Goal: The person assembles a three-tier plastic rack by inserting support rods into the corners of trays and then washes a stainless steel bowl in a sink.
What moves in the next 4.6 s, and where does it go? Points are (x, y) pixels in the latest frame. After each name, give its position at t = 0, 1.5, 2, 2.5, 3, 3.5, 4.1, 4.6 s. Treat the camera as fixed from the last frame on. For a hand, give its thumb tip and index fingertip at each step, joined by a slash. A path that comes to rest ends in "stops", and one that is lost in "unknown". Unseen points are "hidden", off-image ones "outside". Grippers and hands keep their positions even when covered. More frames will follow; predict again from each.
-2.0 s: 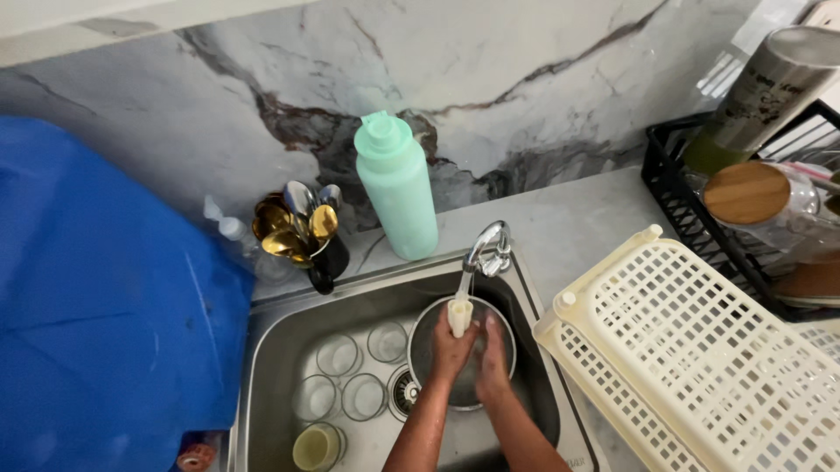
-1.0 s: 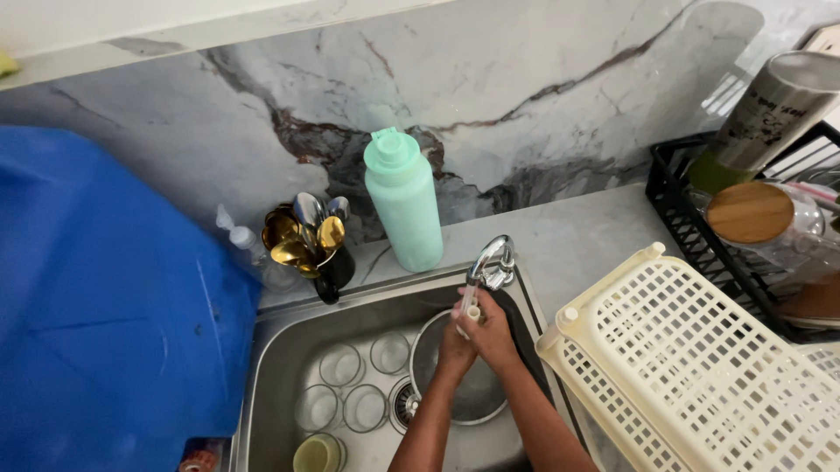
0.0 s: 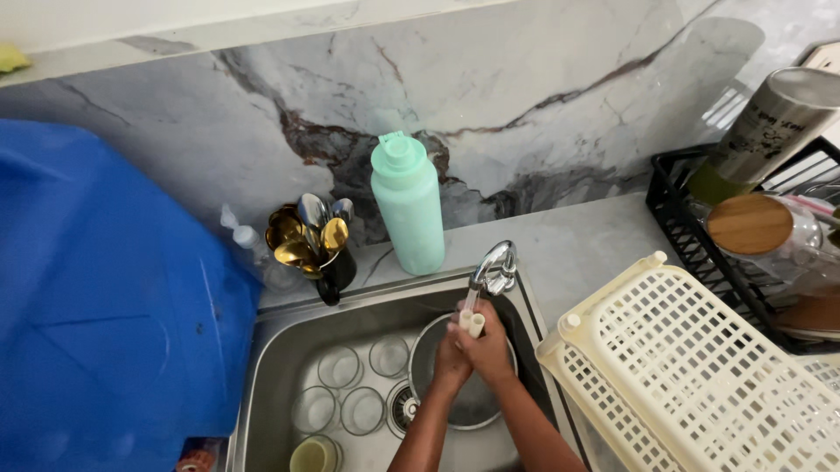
cream plastic support rod: hidden hidden hidden (569, 425) outside (832, 308) outside outside
cream plastic support rod: hidden hidden hidden (528, 417) (798, 343) (783, 345) outside outside
cream plastic support rod: hidden hidden hidden (490, 411) (744, 343) (743, 353) (780, 358) (785, 436)
left hand: (485, 338)/(482, 332) (437, 411)/(438, 392) unknown
right hand: (449, 323)/(461, 304) (385, 419)/(386, 389) (451, 444)/(477, 376) outside outside outside outside outside

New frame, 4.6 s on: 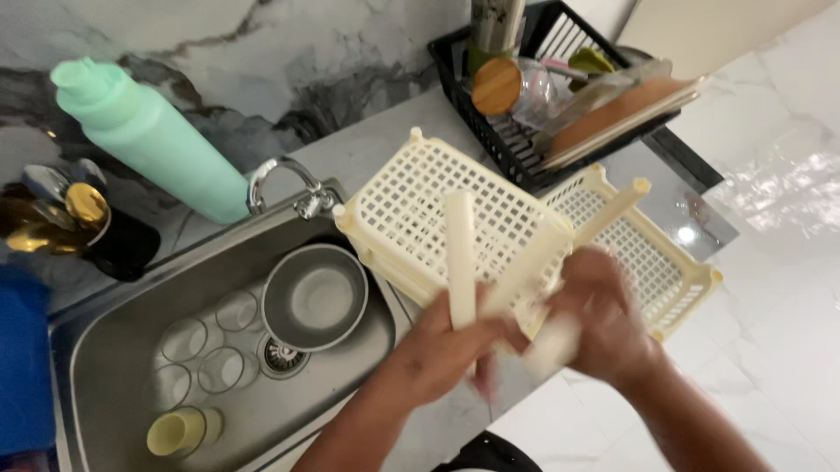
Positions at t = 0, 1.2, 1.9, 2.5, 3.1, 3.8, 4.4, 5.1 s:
cream two-tier plastic rack: (453, 229) (442, 215) (473, 244) (473, 244) (473, 241) (469, 231) (473, 239) (464, 245)
cream plastic support rod: (608, 214) (566, 131) (470, 96) (470, 96) (472, 93) (456, 84) (466, 92) (442, 98)
cream plastic support rod: (551, 347) (593, 241) (589, 144) (589, 144) (593, 137) (575, 121) (585, 135) (564, 131)
cream plastic support rod: (522, 269) (300, 208) (417, 359) (536, 416) (552, 355) (586, 332) (499, 343) (513, 346)
cream plastic support rod: (461, 260) (278, 229) (389, 374) (388, 379) (380, 310) (359, 308) (376, 325) (390, 327)
left hand: (523, 344)/(526, 347) (328, 225)/(346, 217) (440, 392)/(450, 379) (417, 416)/(463, 399) (397, 311)/(387, 284) (382, 307)/(376, 286) (395, 315)/(388, 290) (400, 318)/(389, 291)
right hand: (521, 317)/(565, 303) (576, 262)/(568, 268) (590, 265)/(561, 259) (550, 381)/(539, 359) (532, 374)/(523, 393) (555, 362)/(577, 367) (494, 366)/(493, 362) (567, 365)/(516, 356)

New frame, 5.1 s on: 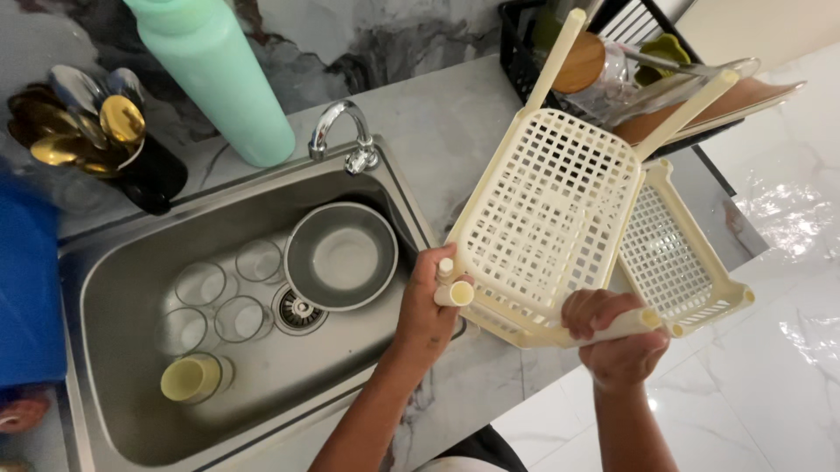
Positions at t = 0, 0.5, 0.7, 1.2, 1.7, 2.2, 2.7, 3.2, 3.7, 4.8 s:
cream two-tier plastic rack: (549, 220) (559, 234) (557, 234) (558, 236) (567, 236) (567, 236) (567, 236) (546, 230) (562, 222) (551, 343)
cream perforated plastic tray: (672, 252) (672, 252) (672, 252) (672, 252) (672, 252) (672, 252) (672, 252) (672, 252) (672, 252) (700, 262)
cream plastic support rod: (555, 60) (570, 79) (571, 75) (568, 86) (581, 78) (581, 78) (581, 78) (541, 68) (556, 66) (561, 63)
cream plastic support rod: (685, 114) (698, 139) (698, 137) (697, 141) (712, 139) (712, 139) (712, 139) (684, 114) stops
cream plastic support rod: (617, 326) (710, 361) (661, 339) (636, 366) (639, 363) (639, 363) (639, 363) (594, 354) (639, 352) (638, 362)
cream plastic support rod: (454, 295) (443, 328) (442, 326) (437, 328) (461, 368) (412, 309) (453, 245) (448, 249) (472, 268) (469, 282)
left hand: (469, 286)/(455, 259) (476, 306)/(460, 277) (476, 303)/(460, 273) (474, 305)/(461, 273) (437, 377)/(438, 363) (415, 328)/(440, 310) (458, 255)/(470, 249) (460, 269)/(469, 265) (478, 285)/(482, 294) (413, 307)/(369, 258)
right hand: (668, 350)/(598, 337) (783, 389)/(674, 378) (730, 365)/(655, 348) (675, 408)/(615, 362) (467, 418)/(487, 389) (440, 391)/(446, 336) (564, 403)/(563, 414) (527, 357)/(520, 338) (538, 353)/(537, 328) (718, 355)/(729, 353)

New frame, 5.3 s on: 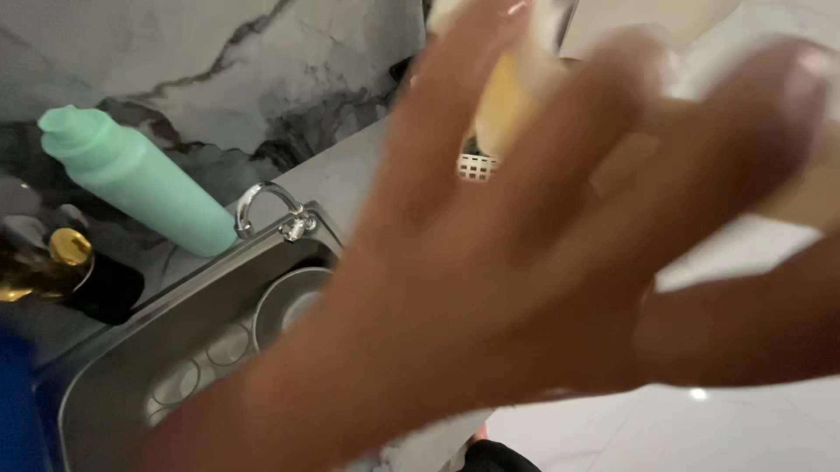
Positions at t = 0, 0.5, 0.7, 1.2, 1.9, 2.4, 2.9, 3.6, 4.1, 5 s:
cream perforated plastic tray: (630, 144) (607, 89) (507, 115) (482, 167) (476, 170) (424, 179) (420, 189) (428, 187) (423, 189) (431, 190)
left hand: (586, 202)/(578, 201) (471, 73)/(428, 50) (400, 126)/(402, 114) (392, 182)/(388, 165) (391, 183)/(382, 166) (346, 195)/(345, 174) (348, 197)/(344, 178) (360, 197)/(347, 180) (361, 197)/(351, 179) (375, 197)/(366, 181)

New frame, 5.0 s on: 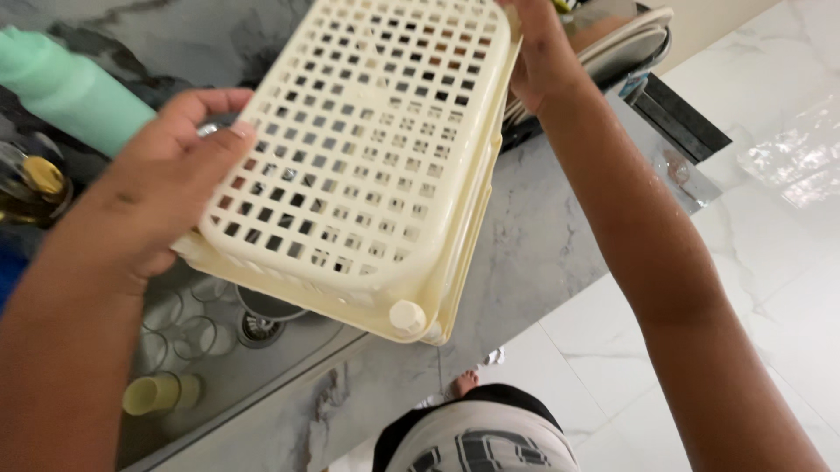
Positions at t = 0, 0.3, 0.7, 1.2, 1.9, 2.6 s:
cream perforated plastic tray: (357, 138) (365, 134) (406, 166) (463, 144) (476, 119) (422, 161)
left hand: (246, 139)/(256, 120) (226, 87)/(254, 98) outside/(381, 23) (350, 11)/outside (327, 13)/outside (236, 41)/(250, 27)
right hand: (505, 0)/(466, 2) outside/(494, 27) outside outside/(371, 4) outside/(388, 15) outside

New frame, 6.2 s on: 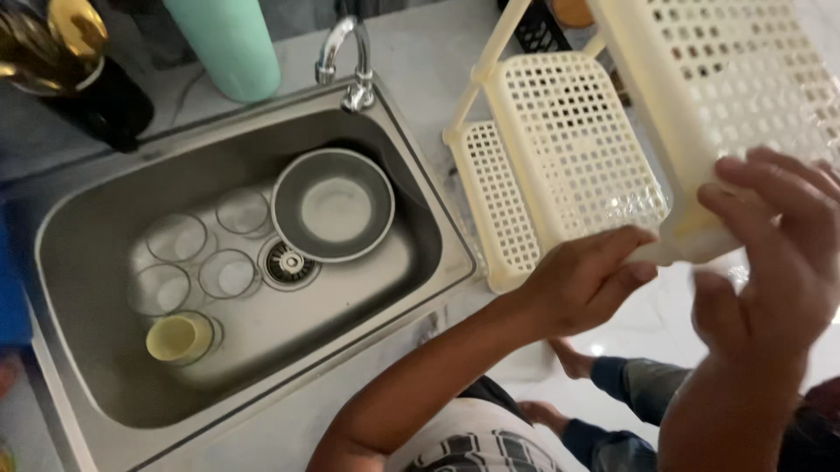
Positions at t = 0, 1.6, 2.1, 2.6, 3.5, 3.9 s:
cream two-tier plastic rack: (571, 164) (571, 164) (566, 188) (558, 176) stops
cream perforated plastic tray: (735, 98) (719, 71) (703, 89) (749, 85) (701, 121) (705, 113)
cream plastic support rod: (499, 39) (499, 39) (482, 77) (580, 207) (606, 245) (614, 241)
cream plastic support rod: (643, 252) (618, 259) (690, 277) (800, 236) hidden hidden
left hand: (650, 276)/(659, 252) (533, 85)/(505, 30) (502, 105)/(492, 107) (598, 221)/(593, 206) (622, 269)/(621, 246) (629, 270)/(616, 251)
right hand: (722, 296)/(728, 205) (762, 278)/(779, 283) (747, 220)/(736, 181) (694, 254)/(760, 162) (718, 228)/(657, 217) (702, 236)/(645, 233)

